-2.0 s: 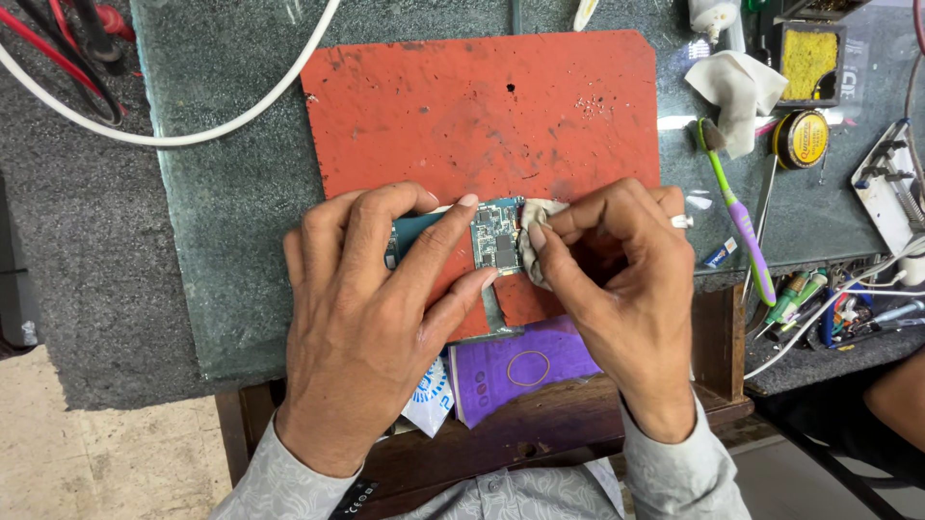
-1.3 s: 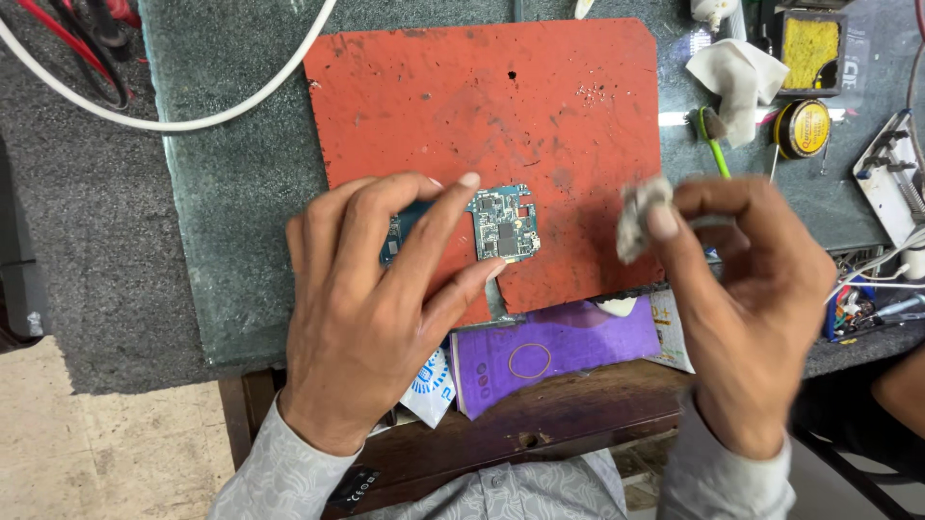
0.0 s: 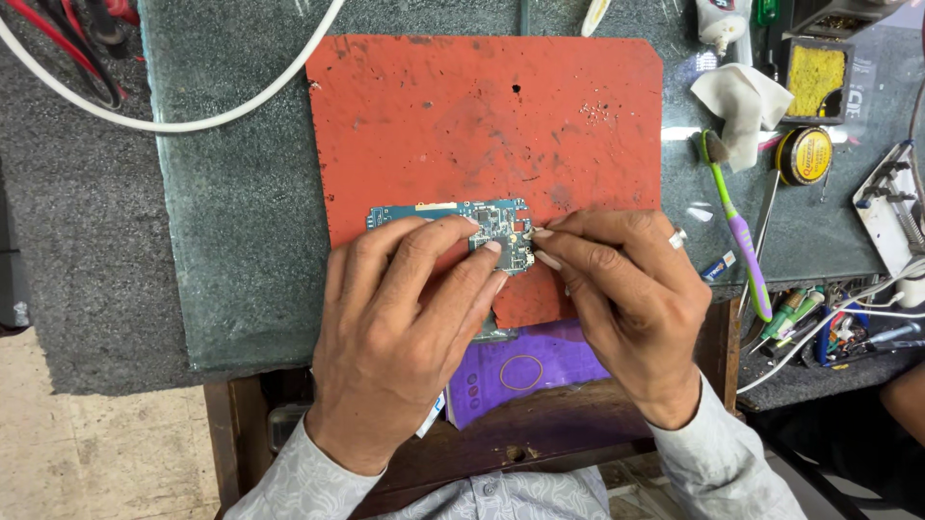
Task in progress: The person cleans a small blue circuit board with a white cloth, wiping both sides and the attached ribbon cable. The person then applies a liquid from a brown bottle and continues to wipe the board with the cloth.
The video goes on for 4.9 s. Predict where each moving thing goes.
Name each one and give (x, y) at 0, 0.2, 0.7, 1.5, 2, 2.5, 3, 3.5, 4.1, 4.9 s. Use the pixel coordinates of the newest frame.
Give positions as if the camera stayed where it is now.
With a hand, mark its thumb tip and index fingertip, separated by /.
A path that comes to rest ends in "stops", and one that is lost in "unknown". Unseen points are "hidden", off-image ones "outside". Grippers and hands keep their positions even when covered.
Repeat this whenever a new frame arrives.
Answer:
small blue circuit board: (486, 221) (486, 219) (487, 219) (487, 218) (483, 219) (501, 238) (487, 240) (481, 252) (479, 246) (471, 226)
stained white wiping cloth: (542, 238) (539, 240) (603, 265) (593, 257) (565, 256) (545, 264) (541, 236) (506, 234) (512, 230) (556, 413)
left hand: (500, 285)/(492, 248) (499, 285)/(490, 248) (500, 283)/(491, 245) (499, 285)/(491, 250) (498, 285)/(490, 251) (499, 287)/(483, 210) (497, 293)/(470, 198) (496, 297)/(469, 206) (495, 291)/(468, 201) (541, 405)/(557, 381)
right hand: (554, 256)/(546, 231) (559, 258)/(550, 227) (561, 274)/(532, 238) (571, 272)/(520, 245) (579, 275)/(567, 238) (546, 262)/(551, 248) (532, 211)/(545, 205) (516, 230)/(522, 217) (503, 230)/(521, 230) (566, 402)/(557, 389)

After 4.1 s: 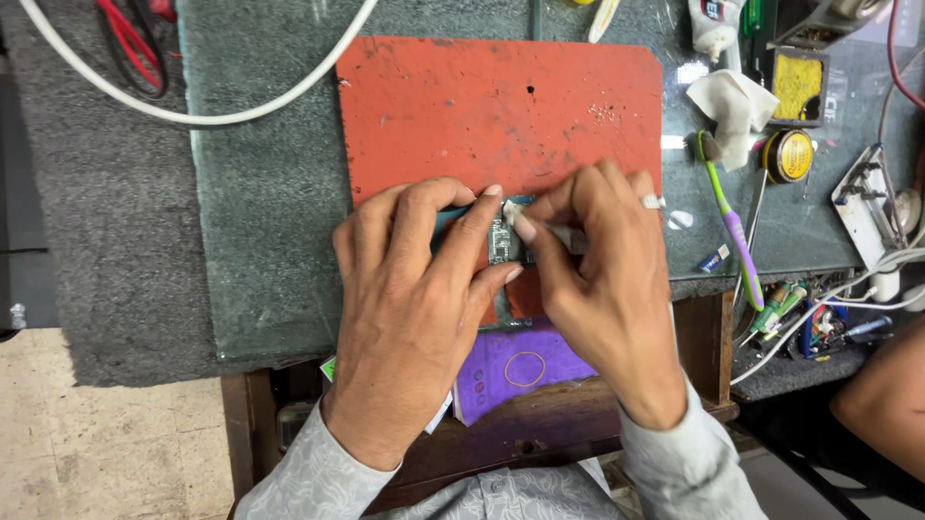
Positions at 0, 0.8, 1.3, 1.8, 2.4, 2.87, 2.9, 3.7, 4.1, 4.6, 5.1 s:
small blue circuit board: (500, 238) (493, 220) (493, 220) (493, 220) (493, 220) (493, 220) (493, 220) (494, 228) (489, 253) (480, 273) (519, 252)
stained white wiping cloth: (532, 222) (574, 396) (571, 363) (564, 355) (603, 379) (591, 372) (594, 368) (597, 313) (582, 284) (538, 249) (585, 273)
left hand: (518, 278)/(495, 193) (562, 385)/(577, 361) (601, 420)/(554, 335) (556, 367)/(545, 351) (582, 385)/(587, 375) (577, 389)/(569, 387) (578, 390)/(567, 383) (477, 244)/(427, 239) (479, 298)/(427, 254) (488, 385)/(442, 301) (583, 351)/(553, 272)
right hand: (522, 223)/(541, 221) (580, 389)/(570, 377) (597, 371)/(591, 358) (581, 383)/(573, 368) (609, 397)/(608, 386) (592, 383)/(598, 371) (594, 380)/(601, 368) (607, 312)/(607, 295) (559, 279)/(563, 266) (545, 250)/(554, 232) (565, 269)/(565, 259)

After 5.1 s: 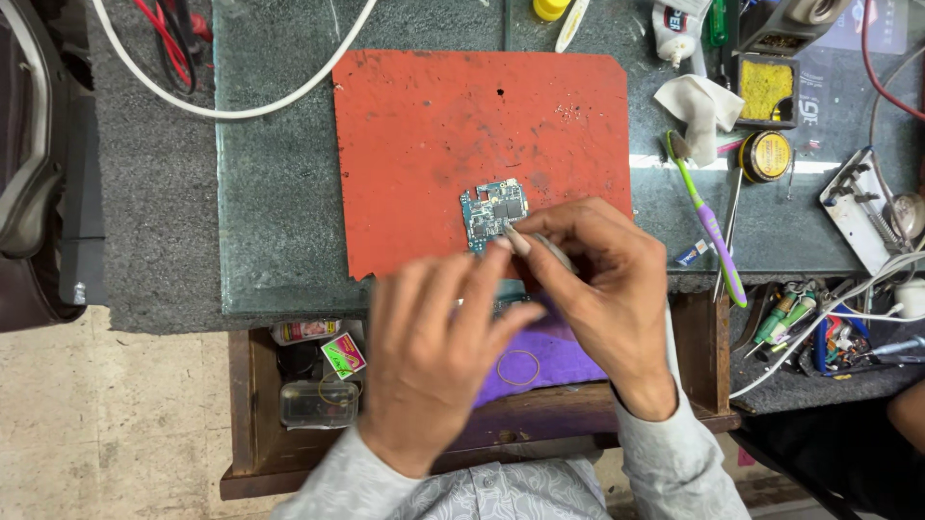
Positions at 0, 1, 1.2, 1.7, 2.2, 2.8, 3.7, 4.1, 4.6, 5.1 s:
small blue circuit board: (484, 231) (475, 242) (476, 236) (478, 234) (478, 232) (500, 204) (500, 204) (482, 208) (479, 217) (480, 224)
stained white wiping cloth: (541, 247) (524, 230) (534, 251) (569, 248) (541, 222) (539, 262) (549, 273) (529, 248) stops
left hand: (537, 317)/(500, 237) (488, 290)/(465, 197) (488, 286)/(463, 196) (489, 288)/(464, 196) (491, 290)/(467, 199) (526, 293)/(517, 229) (535, 290)/(527, 272) (507, 260)/(503, 243) (502, 261)/(475, 187) (517, 280)/(479, 189)
right hand: (522, 243)/(522, 234) (499, 224)/(505, 208) (503, 230)/(509, 217) (542, 245)/(544, 230) (522, 223)/(528, 206) (565, 244)/(576, 193) (555, 271)/(553, 249) (527, 227)/(529, 214) (535, 227)/(536, 219) (530, 219)/(534, 215)

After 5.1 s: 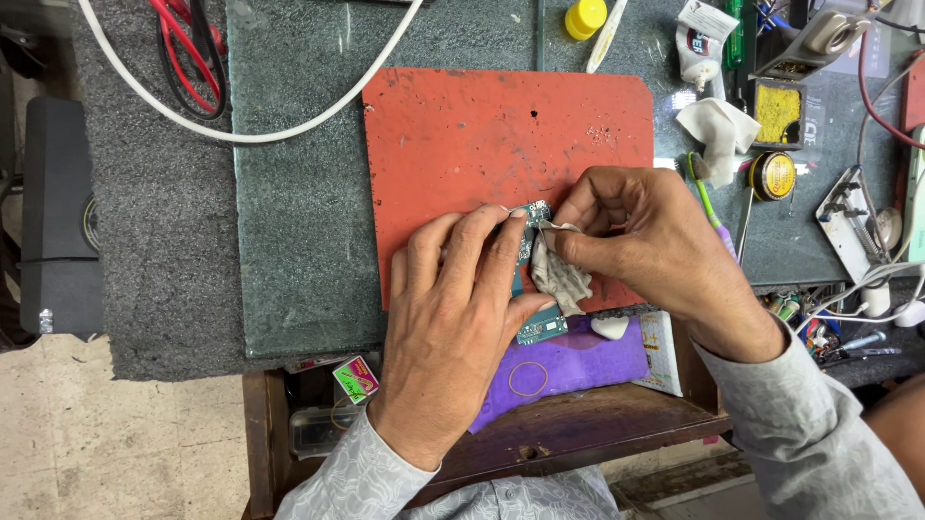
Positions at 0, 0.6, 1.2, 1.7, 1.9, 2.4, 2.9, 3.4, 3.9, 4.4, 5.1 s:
small blue circuit board: (526, 260) (526, 263) (519, 272) (523, 270) (520, 272) (521, 271) (521, 281) stops
stained white wiping cloth: (558, 270) (563, 263) (554, 252) (556, 265) (555, 264) (553, 265) (547, 265) (548, 260) (547, 256) (548, 256) (544, 248)
right hand: (561, 246)/(566, 243) (557, 237)/(559, 226) (550, 222)/(560, 218) (561, 240)/(568, 234) (553, 233)/(565, 232) (555, 239)/(572, 237) (547, 236)/(563, 233) (546, 233)/(561, 233) (555, 231)/(569, 232) (551, 234)/(567, 229) (550, 217)/(570, 220)

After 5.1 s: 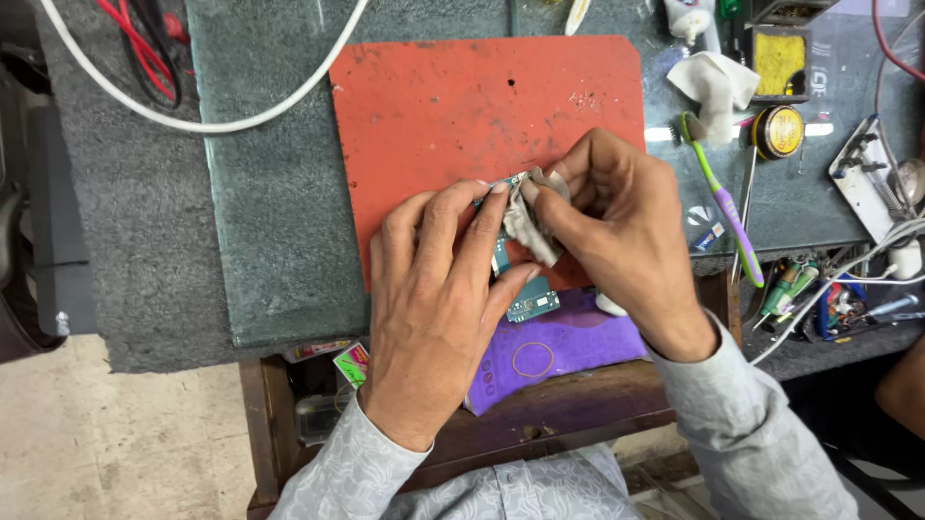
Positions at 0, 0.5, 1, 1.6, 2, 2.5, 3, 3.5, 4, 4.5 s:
small blue circuit board: (502, 254) (527, 237) (531, 235) (533, 235) (529, 240) (532, 247) (543, 241) (566, 231) (538, 229) (528, 225)
stained white wiping cloth: (530, 221) (718, 233) (646, 275) (693, 312) (701, 292) (673, 271) (659, 286) (708, 276) (609, 214) (582, 206)
left hand: (532, 279)/(500, 192) (548, 281)/(509, 180) (553, 281)/(517, 186) (552, 283)/(515, 185) (557, 284)/(509, 181) (531, 269)/(518, 166) (551, 253)/(528, 194) (538, 189)/(524, 134) (517, 273)/(484, 199) (516, 273)/(477, 201)
right hand: (534, 188)/(555, 189) (745, 247)/(782, 265) (698, 264)/(727, 266) (709, 317)/(769, 326) (726, 292)/(783, 308) (722, 267)/(737, 267) (696, 289)/(708, 276) (751, 276)/(768, 267) (605, 220)/(612, 201) (549, 269)/(554, 215)

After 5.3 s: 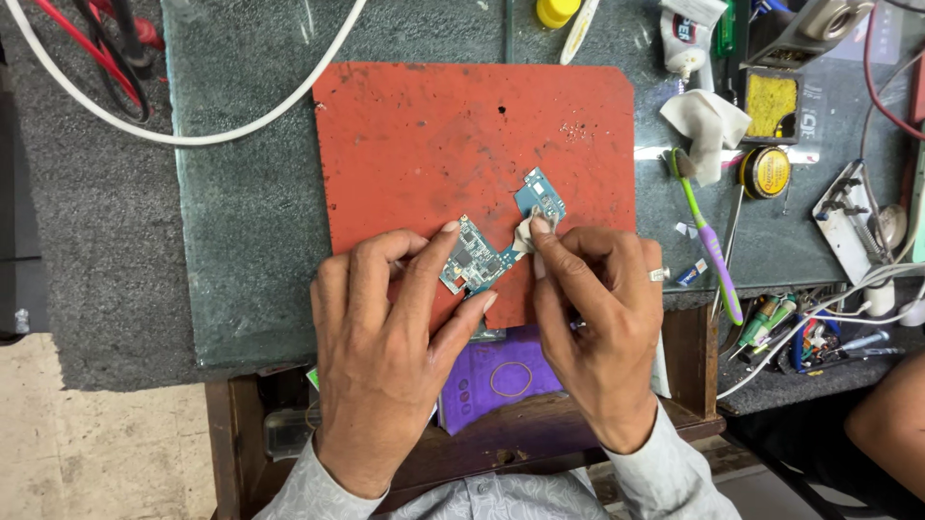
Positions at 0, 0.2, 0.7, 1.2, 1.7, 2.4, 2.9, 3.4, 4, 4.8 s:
stained white wiping cloth: (530, 234) (512, 257) (530, 256) (549, 255) (539, 257) (537, 265) (547, 235) (530, 227) (539, 176) (623, 203)
right hand: (539, 273)/(531, 232) (515, 287)/(507, 245) (547, 278)/(539, 243) (548, 269)/(537, 222) (544, 257)/(537, 207) (547, 277)/(542, 224) (564, 238)/(576, 232) (534, 208)/(553, 212) (544, 172)/(567, 186) (653, 205)/(667, 206)

